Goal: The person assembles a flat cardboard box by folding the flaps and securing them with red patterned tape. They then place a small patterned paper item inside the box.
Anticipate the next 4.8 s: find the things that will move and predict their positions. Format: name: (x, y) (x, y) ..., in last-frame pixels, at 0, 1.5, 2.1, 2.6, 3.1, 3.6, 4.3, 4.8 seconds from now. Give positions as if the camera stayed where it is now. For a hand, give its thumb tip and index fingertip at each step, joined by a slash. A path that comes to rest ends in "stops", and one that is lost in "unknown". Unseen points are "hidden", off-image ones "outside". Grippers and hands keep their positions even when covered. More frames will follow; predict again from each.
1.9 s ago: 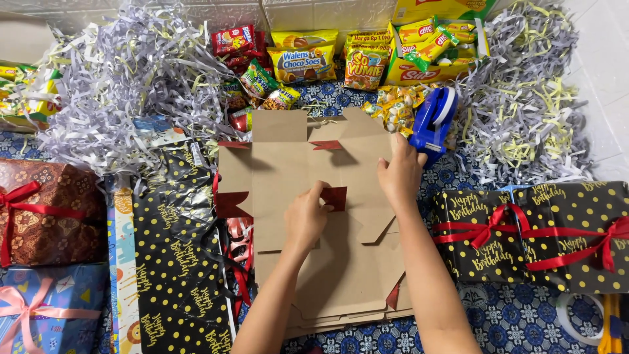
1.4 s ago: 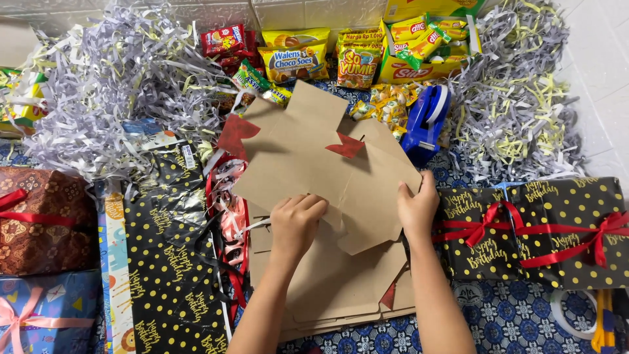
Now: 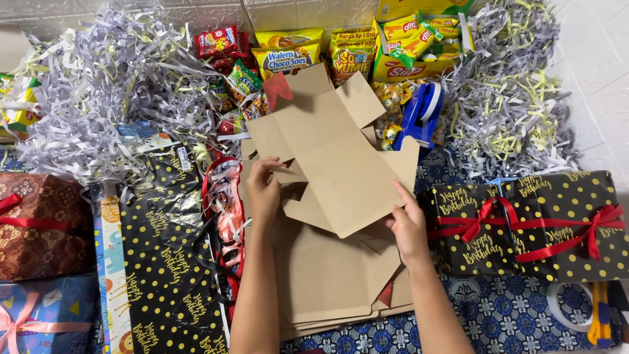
brown cardboard box blank with red flaps: (329, 155) (308, 159) stops
left hand: (274, 182)/(281, 166) (278, 183)/(272, 172) (325, 227)/(323, 224) (328, 221)/(322, 223) (328, 219)/(320, 219) (324, 222)/(321, 225) (328, 224)/(325, 223) (324, 228)/(327, 227)
right hand: (396, 209)/(396, 182) (342, 238)/(324, 193) (339, 226)/(338, 223) (339, 226)/(342, 225) (334, 228)/(332, 228) (343, 226)/(343, 224) (339, 229)/(338, 223) (338, 218)/(343, 223)

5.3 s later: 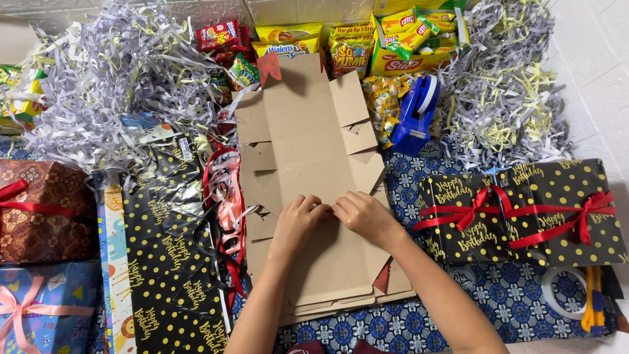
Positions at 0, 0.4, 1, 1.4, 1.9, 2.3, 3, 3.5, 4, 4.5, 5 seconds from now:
left hand: (324, 214)/(324, 210) (330, 216)/(327, 203) (315, 205)/(310, 203) (272, 162)/(275, 152) (280, 154)/(280, 145) (326, 175)/(308, 148) (314, 173)/(303, 150) (316, 176)/(301, 151) (320, 176)/(313, 158) (319, 181)/(312, 157) (316, 174)/(302, 154)
right hand: (335, 210)/(340, 210) (341, 203)/(337, 206) (340, 196)/(336, 196) (328, 154)/(329, 144) (326, 144)/(331, 142) (330, 147)/(329, 142) (318, 167)/(316, 149) (330, 163)/(335, 146) (325, 165)/(316, 153) (324, 169)/(319, 163) (323, 172)/(320, 164)

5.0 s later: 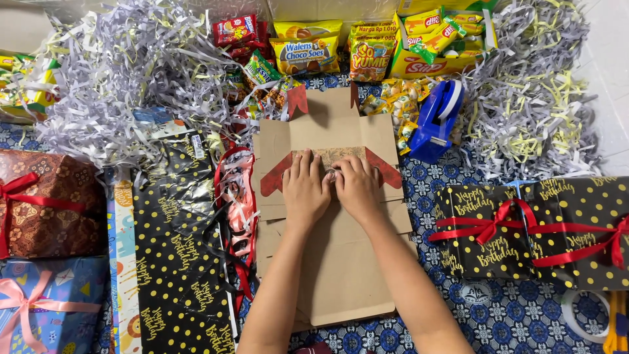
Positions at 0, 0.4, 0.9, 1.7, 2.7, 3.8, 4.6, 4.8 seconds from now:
right hand: (337, 176)/(335, 168) (340, 170)/(350, 150) (331, 171)/(332, 153) (342, 171)/(358, 149) (336, 177)/(343, 156) (338, 174)/(343, 154) (340, 170)/(329, 162) (342, 170)/(339, 149)

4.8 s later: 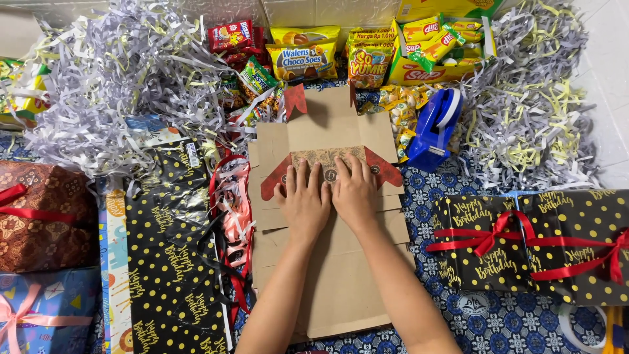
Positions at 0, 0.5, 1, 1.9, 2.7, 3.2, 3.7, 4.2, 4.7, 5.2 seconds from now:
left hand: (325, 185)/(316, 164) (321, 184)/(314, 162) (321, 182)/(306, 156) (320, 179)/(300, 160) (311, 201)/(302, 162) (311, 205)/(302, 169) (303, 208)/(302, 170) (310, 209)/(304, 174) (322, 199)/(302, 174) (324, 200)/(306, 173)
right hand: (340, 180)/(336, 160) (338, 184)/(331, 160) (339, 183)/(340, 155) (341, 181)/(345, 163) (326, 195)/(329, 181) (319, 206)/(315, 205) (319, 208)/(314, 207) (323, 210)/(316, 210) (337, 203)/(328, 205) (351, 196)/(344, 192)

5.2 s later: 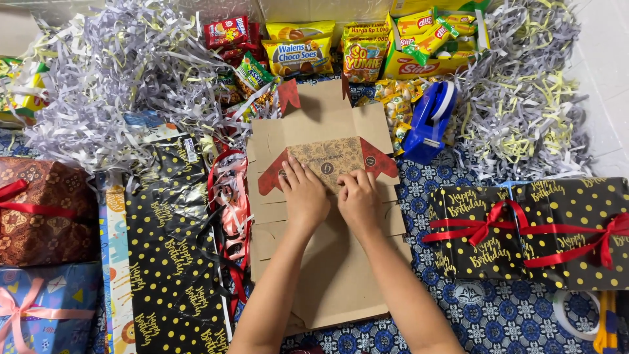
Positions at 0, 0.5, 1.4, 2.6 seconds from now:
brown cardboard box blank with red flaps: (321, 146) (322, 146) (324, 149) (324, 169)
left hand: (321, 193)/(303, 166) (336, 185)/(305, 167) (326, 177)/(298, 150) (316, 233)/(326, 244)
right hand: (347, 188)/(341, 184) (353, 179)/(354, 162) (355, 162)/(352, 137) (371, 231)/(362, 242)

